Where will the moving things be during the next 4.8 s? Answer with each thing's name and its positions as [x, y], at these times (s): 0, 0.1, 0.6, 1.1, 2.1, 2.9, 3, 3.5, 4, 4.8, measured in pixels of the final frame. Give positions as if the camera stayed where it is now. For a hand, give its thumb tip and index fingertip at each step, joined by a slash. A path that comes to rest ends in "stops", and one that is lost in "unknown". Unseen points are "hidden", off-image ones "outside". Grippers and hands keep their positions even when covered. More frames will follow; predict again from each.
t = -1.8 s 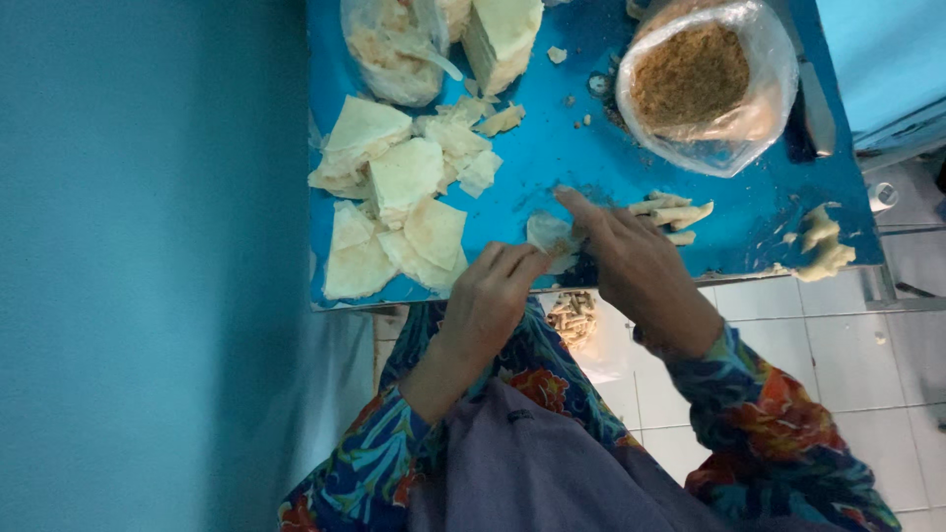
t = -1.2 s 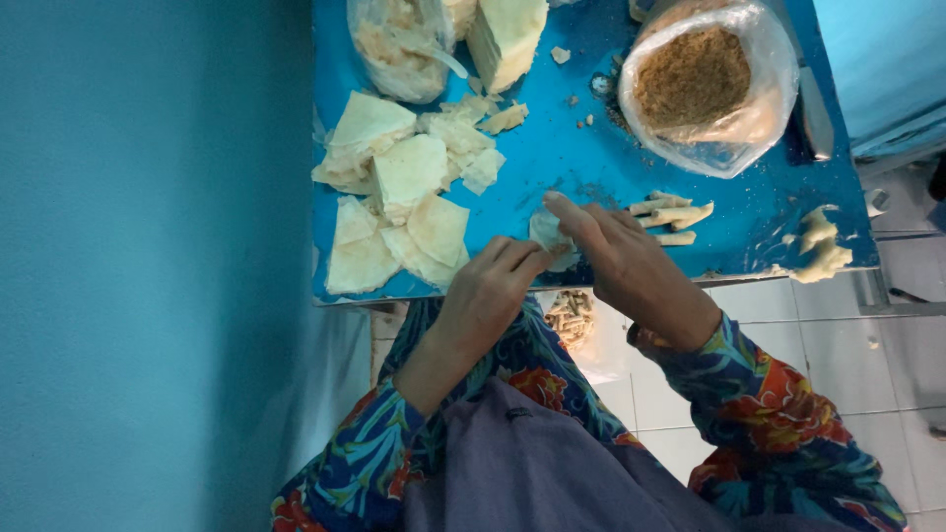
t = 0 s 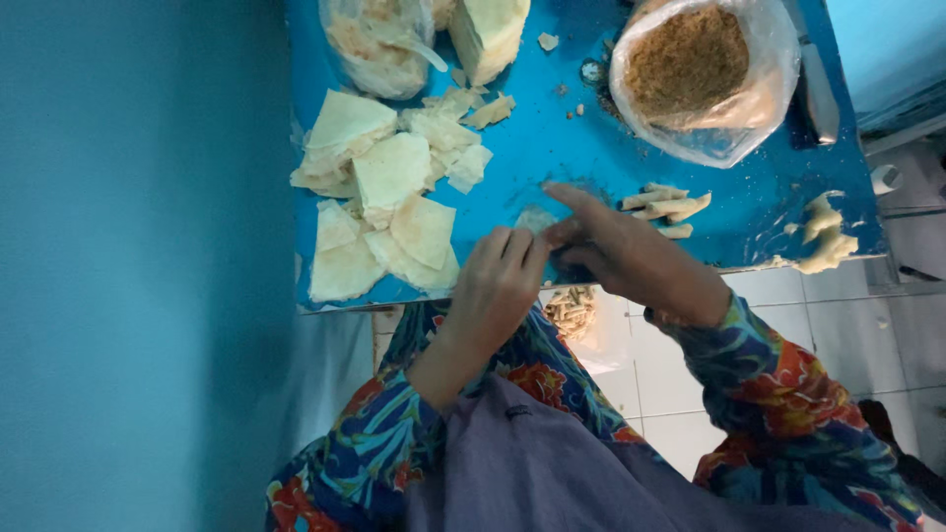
thin pastry wrapper for a small roll: [537, 226] [538, 222] [535, 222] [537, 229] [534, 222] [542, 218] [597, 234] [676, 231] stops
thin pastry wrapper for a small roll: hidden hidden hidden hidden hidden hidden hidden [470, 211] [520, 226] [543, 249]
left hand: [528, 260]/[534, 244] [534, 254]/[537, 244] [522, 250]/[530, 235] [534, 232]/[529, 227] [518, 268]/[522, 238] [422, 214]/[427, 209] [419, 227]/[428, 212] [439, 196]/[449, 191] [494, 209]/[498, 199] [536, 240]/[528, 222]
right hand: [570, 262]/[549, 192] [558, 253]/[544, 190] [557, 258]/[541, 184] [555, 236]/[537, 167] [568, 249]/[542, 194] [546, 227]/[565, 163] [600, 239]/[634, 178] [646, 223]/[692, 161] [570, 230]/[617, 152] [567, 244]/[579, 181]

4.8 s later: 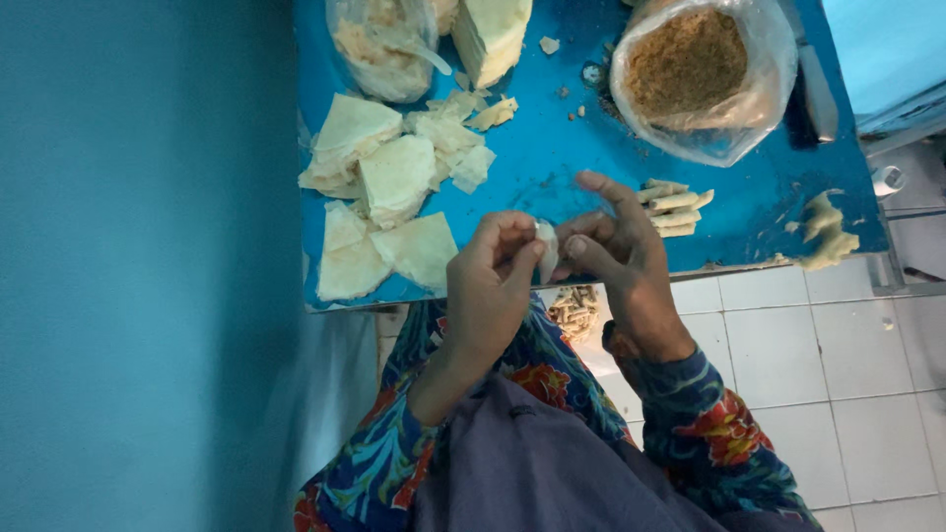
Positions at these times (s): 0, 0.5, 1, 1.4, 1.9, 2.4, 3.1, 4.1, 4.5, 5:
thin pastry wrapper for a small roll: [545, 250] [552, 248] [511, 243] [601, 216] [549, 236] [549, 236] [546, 240] stops
thin pastry wrapper for a small roll: hidden [530, 249] [501, 239] [469, 245] [467, 233] stops
left hand: [539, 241]/[531, 223] [524, 236]/[522, 227] [511, 246]/[499, 224] [452, 245]/[452, 227] [518, 274]/[525, 253] [528, 292]/[534, 266] [537, 290]/[539, 265] [519, 263]/[504, 248] [515, 258]/[505, 253] [512, 259]/[504, 254]
right hand: [570, 245]/[581, 183] [577, 232]/[613, 172] [552, 276]/[609, 183] [633, 213]/[672, 149] [687, 254]/[701, 195] [804, 289]/[766, 246] [592, 257]/[550, 225] [646, 85]/[666, 29] [607, 187]/[617, 151] [606, 261]/[574, 224]

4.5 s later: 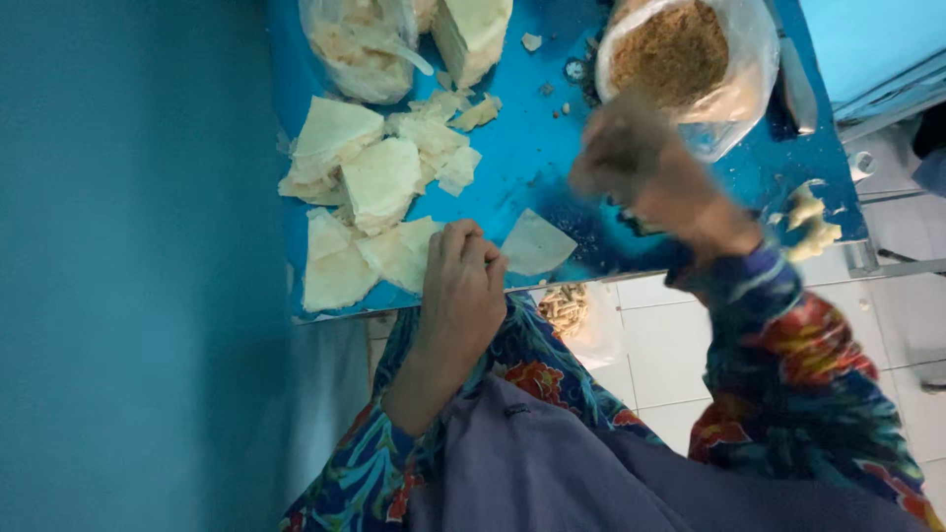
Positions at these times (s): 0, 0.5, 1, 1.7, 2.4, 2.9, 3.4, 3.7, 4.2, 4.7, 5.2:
thin pastry wrapper for a small roll: [535, 245] [535, 245] [537, 243] [534, 233] [527, 231] [525, 226] [527, 225] [522, 208] hidden hidden hidden
bunch of small pastry rolls: [655, 203] [655, 203] [655, 203] [655, 203] [655, 203] [655, 203] [655, 203] [655, 203] [659, 203] [675, 207] [743, 198]
left hand: [501, 258]/[491, 254] [498, 259]/[490, 254] [511, 261]/[510, 255] [515, 265]/[527, 248] [514, 260]/[518, 246] [507, 257]/[514, 241] [517, 261]/[506, 228] [503, 212]/[471, 153] [636, 257]/[625, 169] [628, 229]/[637, 192] [708, 255]/[730, 182]
right hand: [591, 183]/[600, 148] [592, 258]/[559, 222] [600, 256]/[556, 207] [551, 278]/[541, 208] [546, 245]/[532, 185] [545, 247]/[534, 173] [558, 248]/[534, 199] [552, 221]/[528, 155] [705, 196]/[765, 141] [670, 206]/[746, 137] [796, 217]/[754, 179]

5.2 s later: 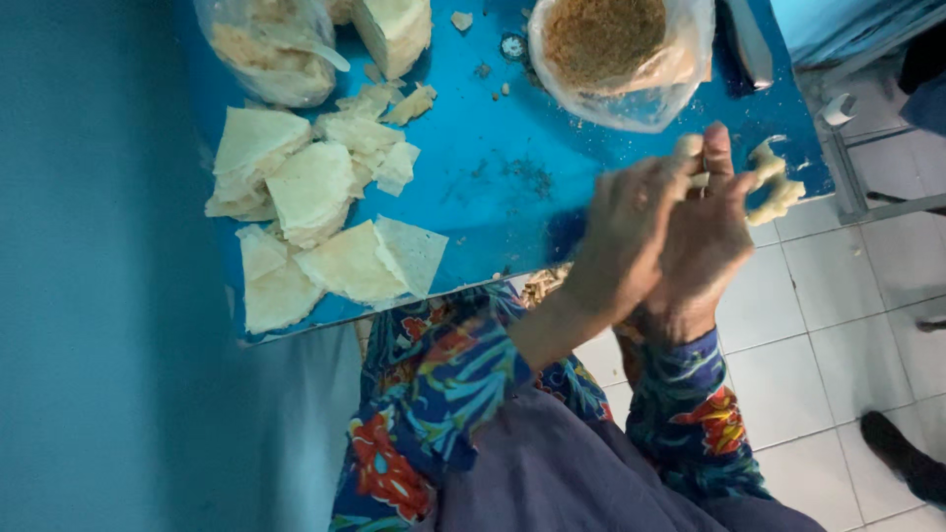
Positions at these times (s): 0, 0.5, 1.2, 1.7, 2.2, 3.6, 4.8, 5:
thin pastry wrapper for a small roll: [414, 254] [414, 254] [414, 254] [414, 254] [409, 238] [559, 117] [492, 242] [493, 244]
left hand: [672, 226]/[682, 148] [717, 436]/[748, 390] [530, 391]/[537, 378] [462, 364]/[466, 352] [374, 256]/[356, 219] [385, 254]/[366, 220] [486, 290]/[477, 258] [486, 291]/[479, 261]
right hand: [755, 178]/[712, 141] [707, 301]/[682, 277] [616, 273]/[612, 265] [593, 318]/[598, 298] [436, 249]/[409, 198] [562, 104]/[568, 47] [711, 220]/[676, 178] [777, 235]/[754, 198]

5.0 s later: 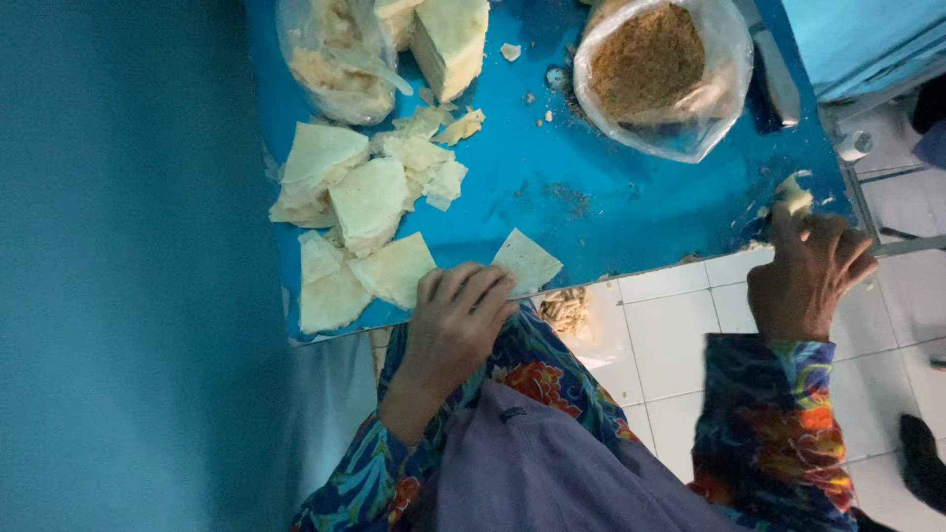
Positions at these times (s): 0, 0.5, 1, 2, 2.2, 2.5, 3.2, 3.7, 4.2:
left hand: [514, 308]/[510, 278] [513, 309]/[512, 281] [512, 303]/[515, 279] [510, 300]/[513, 279] [512, 299]/[514, 276] [500, 297]/[513, 278] [507, 303]/[507, 275] [498, 284]/[482, 271] [502, 288]/[488, 283]
right hand: [793, 269]/[772, 231] [564, 267]/[518, 244] [560, 249]/[539, 234] [598, 285]/[557, 252] [616, 282]/[575, 266] [658, 103]/[659, 77] [605, 93]/[614, 48] [634, 62]/[655, 27] [531, 281]/[521, 263]

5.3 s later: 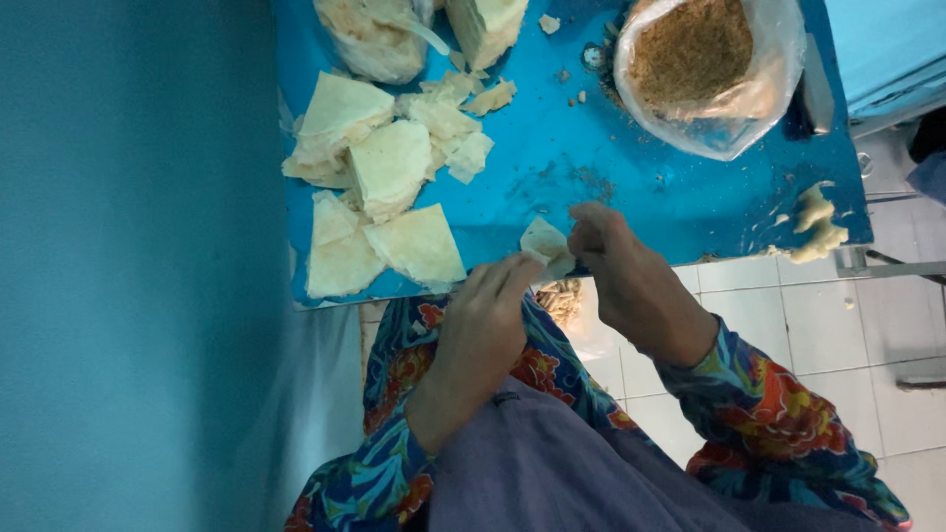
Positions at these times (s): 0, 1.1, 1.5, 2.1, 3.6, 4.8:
thin pastry wrapper for a small roll: [547, 248] [537, 236] [537, 242] [532, 227] [672, 203] hidden
thin stack of pastry wrappers: [417, 245] [417, 245] [417, 245] [417, 245] [444, 252] [583, 107]
left hand: [510, 296]/[533, 265] [526, 273]/[532, 249] [527, 250]/[526, 248] [518, 255]/[520, 240] [436, 231]/[431, 217] [451, 219]/[452, 189]
right hand: [586, 261]/[580, 213] [559, 266]/[547, 219] [553, 245]/[543, 195] [550, 249]/[544, 212] [689, 211]/[693, 175] [590, 113]/[626, 17]

